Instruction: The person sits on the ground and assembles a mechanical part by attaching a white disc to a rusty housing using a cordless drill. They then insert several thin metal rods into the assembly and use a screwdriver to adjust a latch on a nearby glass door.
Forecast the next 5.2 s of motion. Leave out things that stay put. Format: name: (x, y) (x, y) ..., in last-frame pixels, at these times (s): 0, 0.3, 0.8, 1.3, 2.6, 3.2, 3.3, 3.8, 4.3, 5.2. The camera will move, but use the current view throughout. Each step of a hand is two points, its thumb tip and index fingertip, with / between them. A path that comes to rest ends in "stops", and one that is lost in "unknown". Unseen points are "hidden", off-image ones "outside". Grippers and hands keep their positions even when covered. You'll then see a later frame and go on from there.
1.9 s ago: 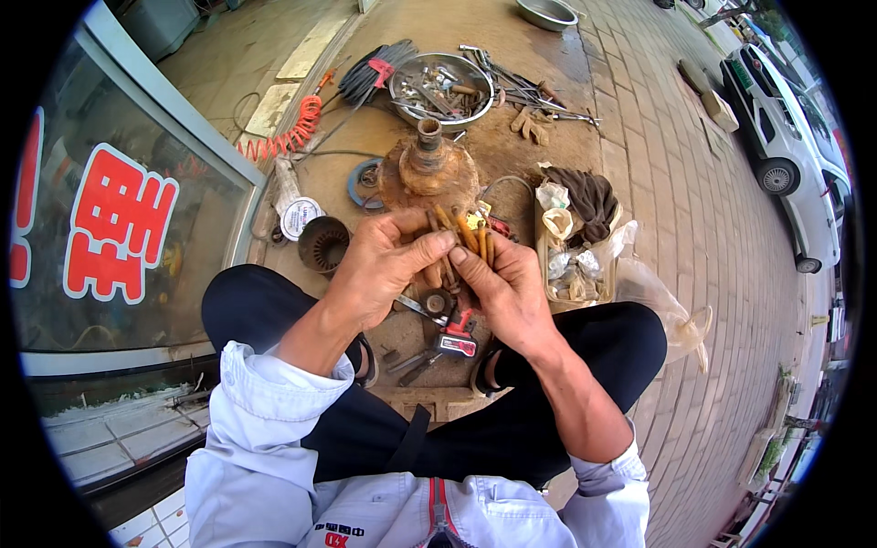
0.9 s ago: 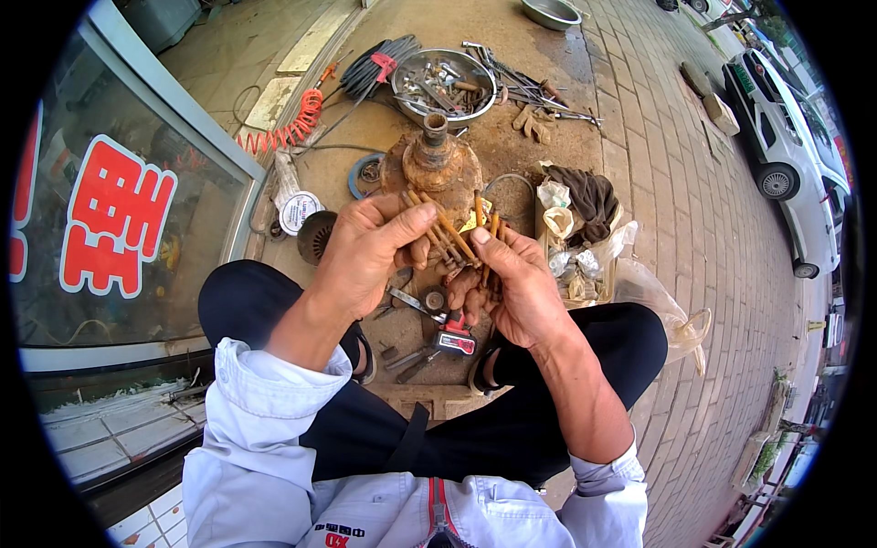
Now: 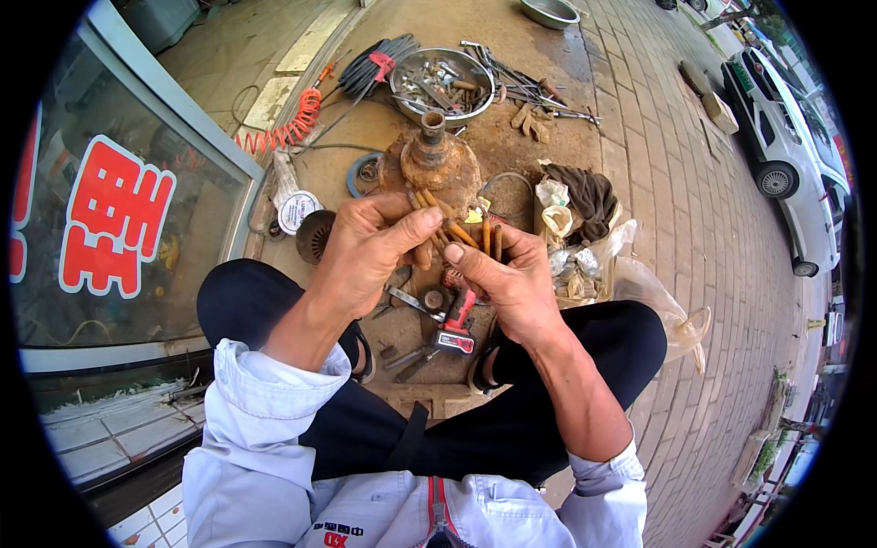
bunch of long rusty bolts: (455, 230) (449, 225) (451, 232) (449, 239) (445, 246) (450, 250) (448, 252) (447, 252) (438, 249) (445, 236)
left hand: (432, 214)/(441, 221) (421, 203)/(433, 209) (438, 217)/(444, 229) (444, 223)/(449, 233) (445, 224)/(454, 228) (460, 240)/(464, 245) (458, 238)/(461, 245) (458, 243)/(464, 246) (450, 227)/(455, 234) (457, 229)/(462, 231)
right hand: (451, 247)/(447, 236) (458, 244)/(450, 246) (469, 234)/(449, 244) (459, 251)/(440, 262) (477, 224)/(448, 238) (469, 248)/(447, 262) (469, 254)/(446, 266) (458, 257)/(436, 271) (482, 238)/(464, 251) (473, 247)/(475, 235)

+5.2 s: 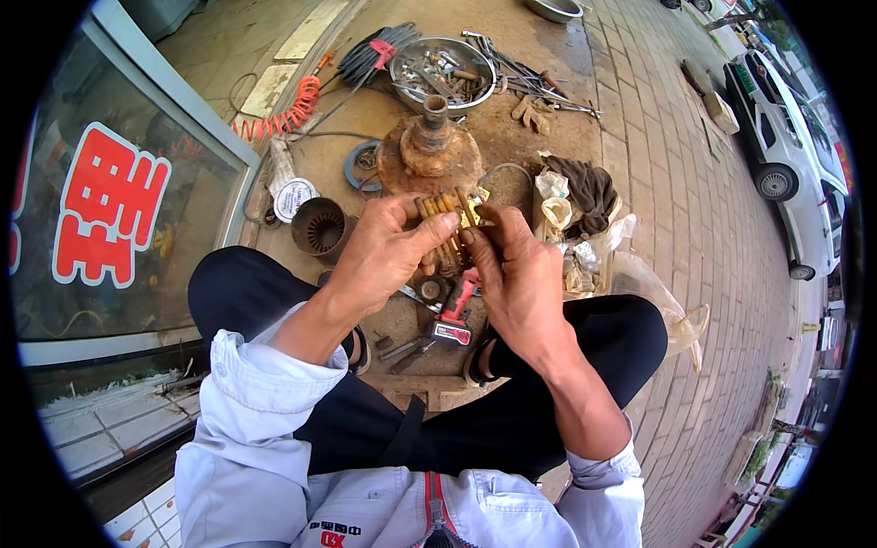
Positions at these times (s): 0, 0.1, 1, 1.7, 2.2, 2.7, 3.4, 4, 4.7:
bunch of long rusty bolts: (445, 223) (444, 222) (442, 214) (453, 215) (441, 213) (447, 215) (461, 221) (467, 229) (473, 229)
left hand: (458, 216)/(462, 219) (457, 217)/(463, 216) (448, 203)/(460, 206) (454, 215)/(466, 198) (460, 216)/(465, 204) (449, 218)/(454, 197) (455, 222)/(454, 194) (467, 235)/(467, 211) (485, 253)/(477, 187)
right hand: (474, 236)/(477, 223) (470, 237)/(479, 233) (467, 234)/(467, 219) (449, 242)/(464, 243) (450, 251)/(466, 247) (489, 217)/(454, 227) (511, 207)/(470, 209) (499, 199)/(476, 230) (509, 200)/(502, 222)

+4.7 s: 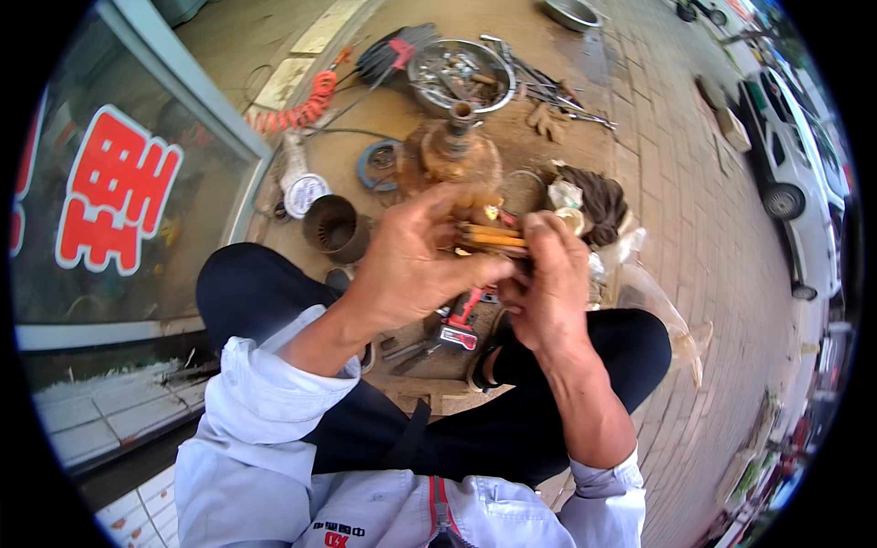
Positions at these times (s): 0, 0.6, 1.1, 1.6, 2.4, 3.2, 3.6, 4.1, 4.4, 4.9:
bunch of long rusty bolts: (493, 240) (449, 162) (441, 166) (320, 194) (178, 244) (222, 301) (215, 306) (208, 308) stops
left hand: (506, 265)/(501, 198) (408, 279)/(345, 219) (262, 444)/(260, 440) (275, 429)/(274, 423) (248, 446)/(248, 442) (211, 343)/(229, 352) (203, 343)/(222, 345) stops
right hand: (530, 212)/(522, 234) (453, 137)/(450, 154) (455, 144)/(461, 177) unknown

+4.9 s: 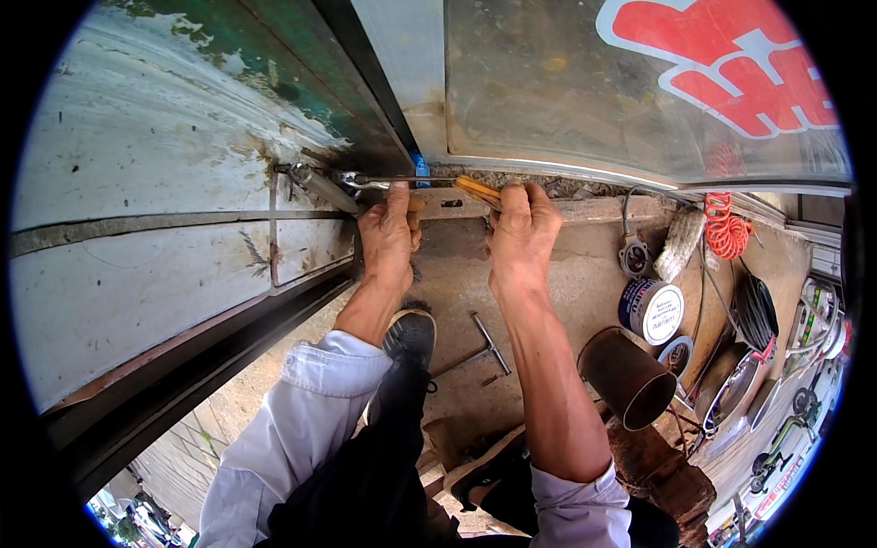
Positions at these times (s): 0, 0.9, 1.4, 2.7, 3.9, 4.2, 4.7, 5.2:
right hand: (514, 185)/(498, 207) (509, 180)/(494, 205) (507, 180)/(493, 204) (503, 183)/(495, 208) (502, 179)/(498, 201) (495, 184)/(496, 201) stops

